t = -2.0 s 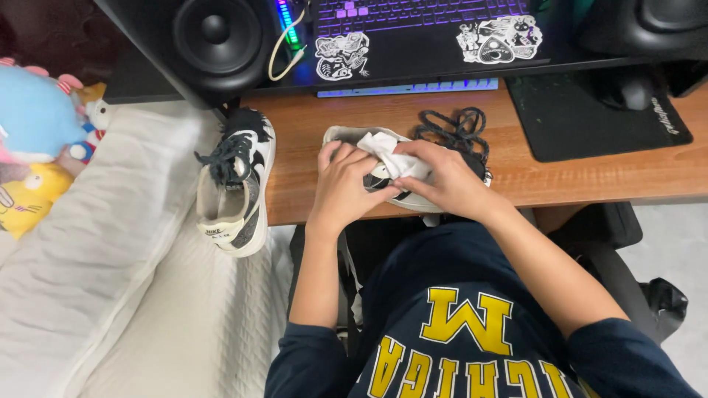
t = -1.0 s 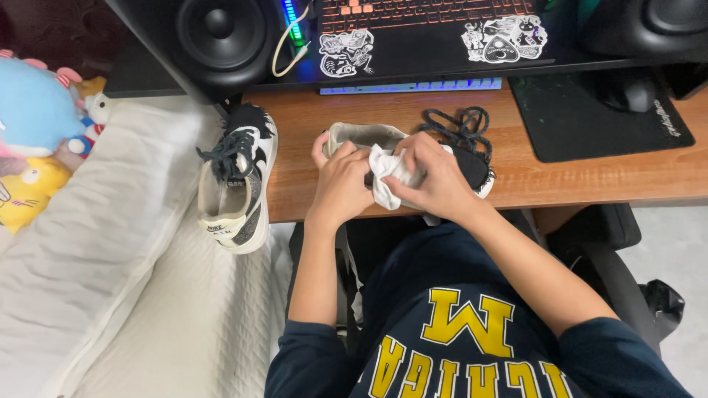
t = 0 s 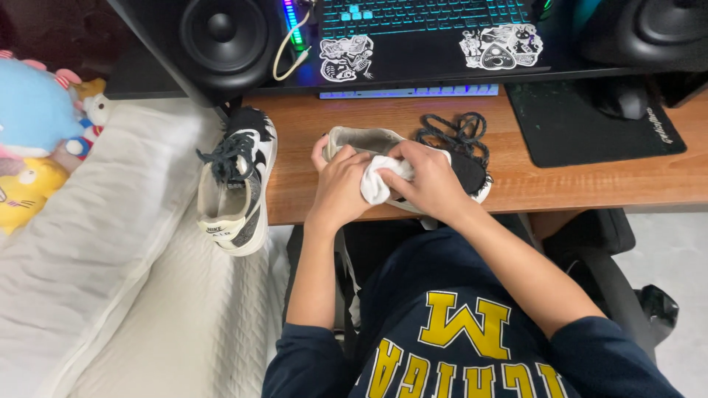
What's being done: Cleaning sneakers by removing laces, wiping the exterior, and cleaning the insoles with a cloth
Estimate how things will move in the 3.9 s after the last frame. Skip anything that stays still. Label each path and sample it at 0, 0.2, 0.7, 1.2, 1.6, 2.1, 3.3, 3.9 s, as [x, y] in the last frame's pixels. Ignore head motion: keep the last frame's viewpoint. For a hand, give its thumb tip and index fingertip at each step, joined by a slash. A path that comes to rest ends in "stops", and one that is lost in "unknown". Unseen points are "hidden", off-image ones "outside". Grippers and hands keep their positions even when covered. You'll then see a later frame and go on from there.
white cleaning cloth: [383, 178] [385, 174] [387, 180] [400, 177] [384, 178] [391, 182] [398, 177] [396, 176]
left hand: [391, 180]/[376, 180] [398, 193]/[377, 178] [390, 183]/[373, 177] [392, 190]/[374, 178] [396, 194]/[377, 176] [393, 188]/[375, 176] [401, 197]/[375, 179] [399, 200]/[375, 179]
right hand: [380, 173]/[388, 160] [387, 166]/[384, 157] [383, 179]/[387, 161] [393, 181]/[387, 160] [383, 174]/[392, 163] [386, 186]/[389, 163] [395, 174]/[389, 168] [399, 177]/[393, 170]

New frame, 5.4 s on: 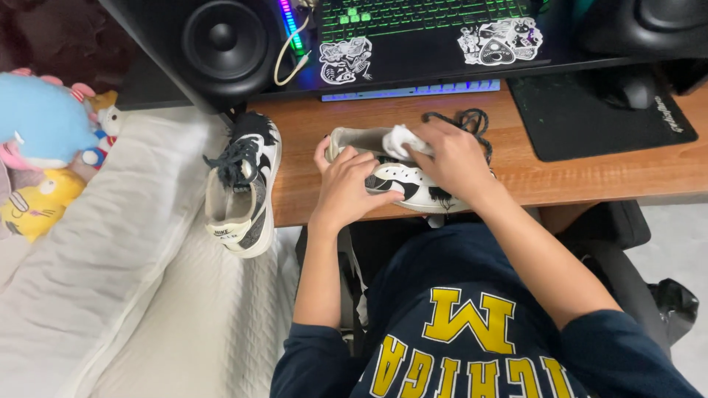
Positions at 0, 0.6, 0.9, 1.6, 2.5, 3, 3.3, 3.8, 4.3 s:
white cleaning cloth: [405, 143] [382, 133] [414, 149] [407, 146] [434, 160] [474, 165] [494, 128] [493, 160] [447, 178]
right hand: [409, 151]/[411, 136] [389, 137]/[389, 123] [423, 157]/[423, 143] [415, 151]/[424, 144] [426, 179]/[436, 154] [487, 189]/[493, 179] [515, 135]/[507, 95] [501, 161]/[486, 148] [436, 202]/[426, 184]

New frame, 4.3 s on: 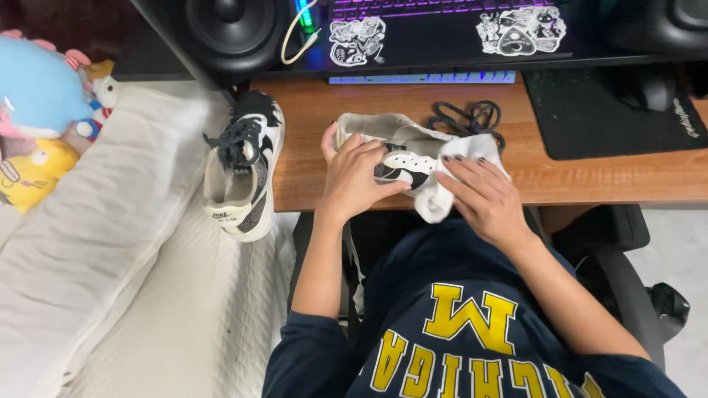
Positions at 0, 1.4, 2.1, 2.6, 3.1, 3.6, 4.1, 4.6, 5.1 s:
black and white sneaker without laces: [416, 160] [419, 160] [419, 161] [417, 164] [414, 157] [400, 154] stops
white cleaning cloth: [458, 171] [434, 140] [413, 135] [446, 117] [480, 130] [403, 136] [402, 151] [422, 113] [404, 149]
left hand: [408, 187]/[386, 162] [411, 187]/[395, 158] [403, 169]/[391, 155] [407, 131]/[388, 145] [417, 117]/[404, 99] [373, 143]/[395, 134] [398, 165]/[396, 155] [412, 175]/[400, 145] [397, 160]/[413, 158]
right hand: [445, 196]/[435, 177] [442, 157]/[437, 153] [420, 144]/[420, 143] [453, 127]/[444, 119] [475, 132]/[468, 120] [410, 176]/[396, 163] [410, 159]/[385, 129] [432, 110]/[425, 101] [400, 157]/[431, 106]

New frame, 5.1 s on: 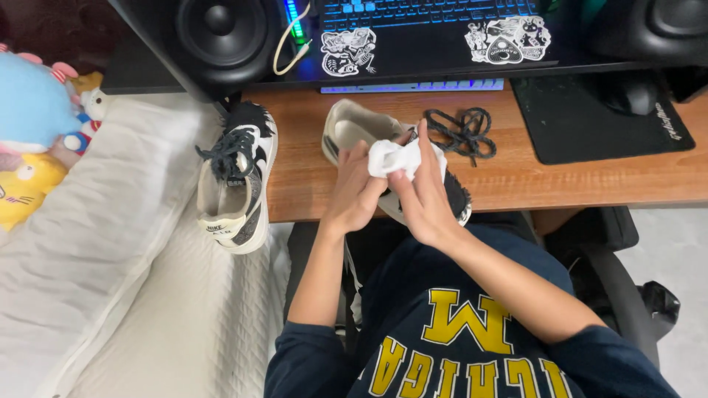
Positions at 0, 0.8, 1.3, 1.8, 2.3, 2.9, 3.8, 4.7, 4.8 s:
white cleaning cloth: [399, 159] [451, 130] [406, 149] [395, 147] [376, 186] [408, 150] [396, 137] [400, 130] [397, 136]
left hand: [393, 171]/[408, 168] [404, 175]/[400, 134] [409, 183]/[416, 179] [412, 206]/[346, 119] [387, 185]/[378, 177] [417, 159]/[397, 138] [392, 139]/[377, 130] [421, 152]/[407, 143] [417, 154]/[405, 149]
right hand: [396, 167]/[424, 117] [472, 135]/[450, 100] [422, 141]/[398, 108] [378, 181]/[357, 148] [391, 166]/[393, 126] [446, 141]/[419, 116] [413, 158]/[416, 102] [421, 163]/[413, 107] [422, 167]/[409, 107]

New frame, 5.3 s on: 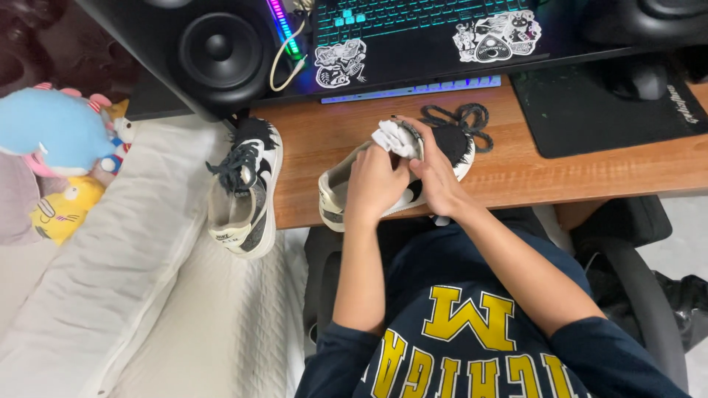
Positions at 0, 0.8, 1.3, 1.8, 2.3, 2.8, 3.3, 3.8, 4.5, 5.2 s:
black and white sneaker without laces: [396, 175] [393, 175] [396, 176] [395, 174] [395, 176] [394, 177] [395, 177] [365, 171] [383, 183] [364, 179]
white cleaning cloth: [394, 139] [386, 140] [385, 129] [415, 162] [408, 150] [397, 146] [399, 152] [370, 124] [357, 134] [286, 132]
left hand: [405, 157]/[396, 155] [415, 162]/[414, 151] [393, 144]/[392, 118] [413, 178]/[408, 161] [407, 154]/[396, 138] [373, 161]/[414, 127] [383, 149]/[410, 141] [338, 123]/[370, 110] [350, 144]/[366, 130] [278, 131]/[269, 118]
right hand: [412, 163]/[401, 116] [422, 152]/[389, 118] [414, 145]/[401, 126] [404, 155]/[397, 114] [420, 153]/[407, 121] [394, 175]/[392, 143] [377, 179]/[398, 119] [341, 256]/[332, 221] [398, 237]/[405, 200] [417, 190]/[417, 170]

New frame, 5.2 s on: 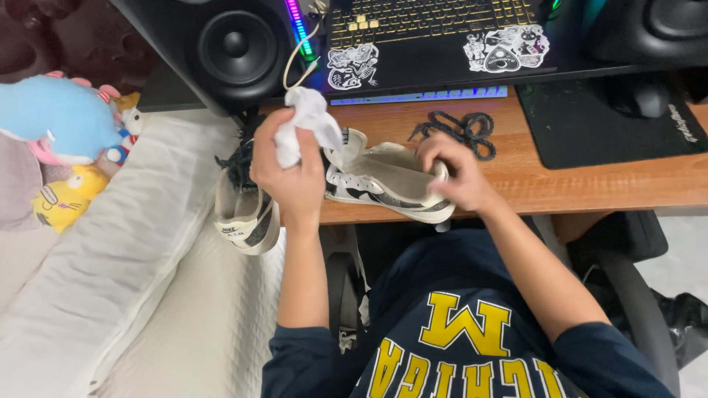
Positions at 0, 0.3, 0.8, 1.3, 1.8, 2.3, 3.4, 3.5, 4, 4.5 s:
white cleaning cloth: [306, 126] [329, 152] [343, 171] [450, 185] [592, 131] [570, 129] [583, 136] stops
loose black shoelace: [462, 133] [458, 128] [498, 129] [509, 138] stops
left hand: [296, 125]/[289, 112] [317, 165]/[302, 152] [336, 180]/[325, 173] [451, 220]/[450, 187] [400, 169]/[393, 182] [409, 207]/[401, 170] [412, 207]/[406, 172] [413, 206]/[407, 172] [417, 208]/[405, 170] [407, 205]/[411, 175]
right hand: [426, 191]/[426, 172] [430, 164]/[423, 140] [487, 142]/[491, 131] [442, 197]/[449, 168] [573, 130]/[591, 114] [575, 121]/[581, 111] [411, 203]/[407, 174] [410, 203]/[406, 175] [412, 204]/[408, 172] [413, 220]/[423, 176]

